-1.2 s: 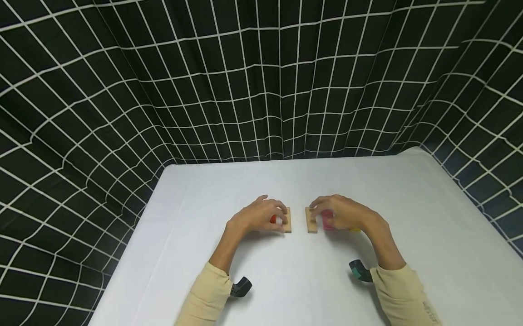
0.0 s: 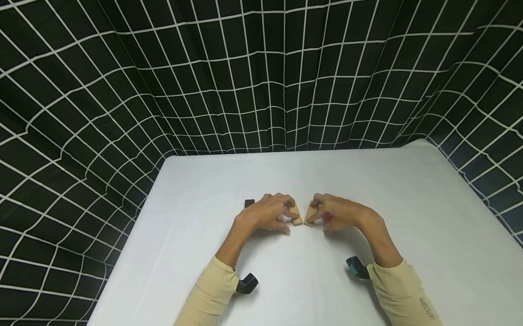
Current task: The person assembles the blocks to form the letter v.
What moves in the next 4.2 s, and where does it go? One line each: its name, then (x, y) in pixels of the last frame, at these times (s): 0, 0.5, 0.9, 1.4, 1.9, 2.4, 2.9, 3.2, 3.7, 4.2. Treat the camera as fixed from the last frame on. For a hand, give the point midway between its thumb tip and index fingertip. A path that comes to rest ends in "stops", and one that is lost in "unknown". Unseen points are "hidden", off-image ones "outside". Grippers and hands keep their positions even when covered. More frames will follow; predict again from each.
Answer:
pink block: (328, 216) (328, 216) (328, 216) (328, 216) (328, 216) (328, 216) (328, 216) (328, 216) (331, 211) (327, 190)
right hand: (322, 225) (322, 225) (321, 224) (321, 226) (321, 227) (320, 226) (331, 213) (334, 217) (334, 214) (330, 193)

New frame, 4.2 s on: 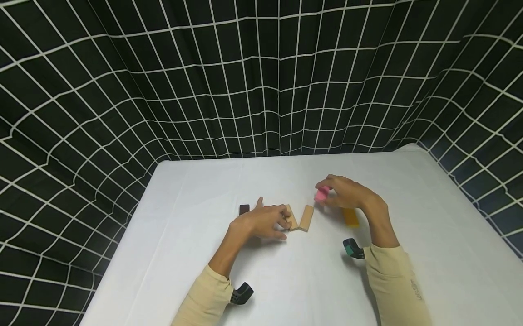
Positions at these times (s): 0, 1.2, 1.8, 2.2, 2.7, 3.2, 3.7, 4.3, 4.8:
pink block: (322, 194) (313, 199) stops
right hand: (325, 197) (319, 206) (318, 206) (318, 206) (329, 201) (358, 212) (352, 218) (353, 218) (350, 214)

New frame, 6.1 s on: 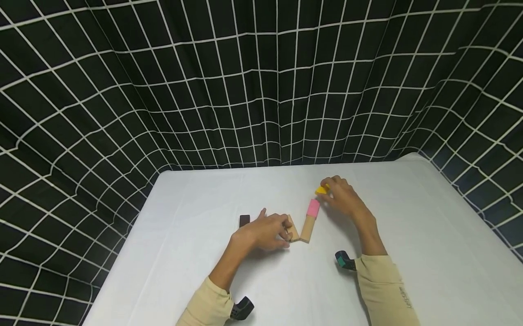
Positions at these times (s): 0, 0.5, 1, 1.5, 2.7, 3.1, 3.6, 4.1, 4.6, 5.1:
right hand: (327, 191) (327, 190) (327, 197) (327, 196) (328, 196) (328, 195) (327, 199) (325, 203) (324, 207) (324, 207)

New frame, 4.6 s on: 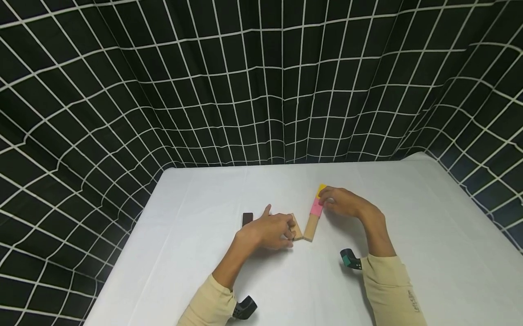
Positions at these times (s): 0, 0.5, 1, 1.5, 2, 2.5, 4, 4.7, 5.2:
orange block: hidden hidden (272, 227) (273, 228) (272, 229) (278, 216) (287, 206) stops
left hand: (297, 243) (298, 236) (282, 224) (282, 233) (280, 234) (287, 219) (296, 207) stops

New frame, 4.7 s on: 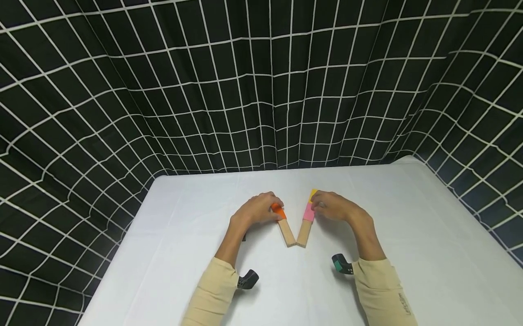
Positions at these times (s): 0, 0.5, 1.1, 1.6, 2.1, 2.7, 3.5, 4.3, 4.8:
dark brown block: (244, 238) (244, 238) (244, 238) (244, 238) (244, 238) (244, 238) (240, 232) (242, 226) (259, 205)
left hand: (288, 213) (288, 214) (288, 214) (289, 214) (282, 208) (257, 219) (251, 234) (252, 225) (266, 205)

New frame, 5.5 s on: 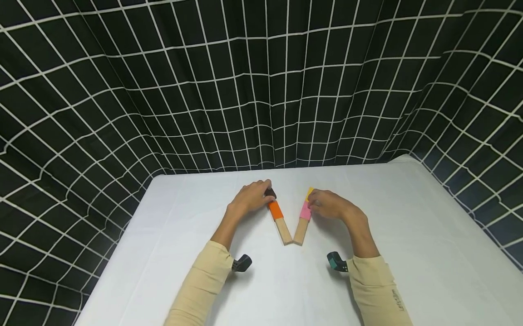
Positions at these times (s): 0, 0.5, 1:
left hand: (277, 194) (277, 202) (276, 205)

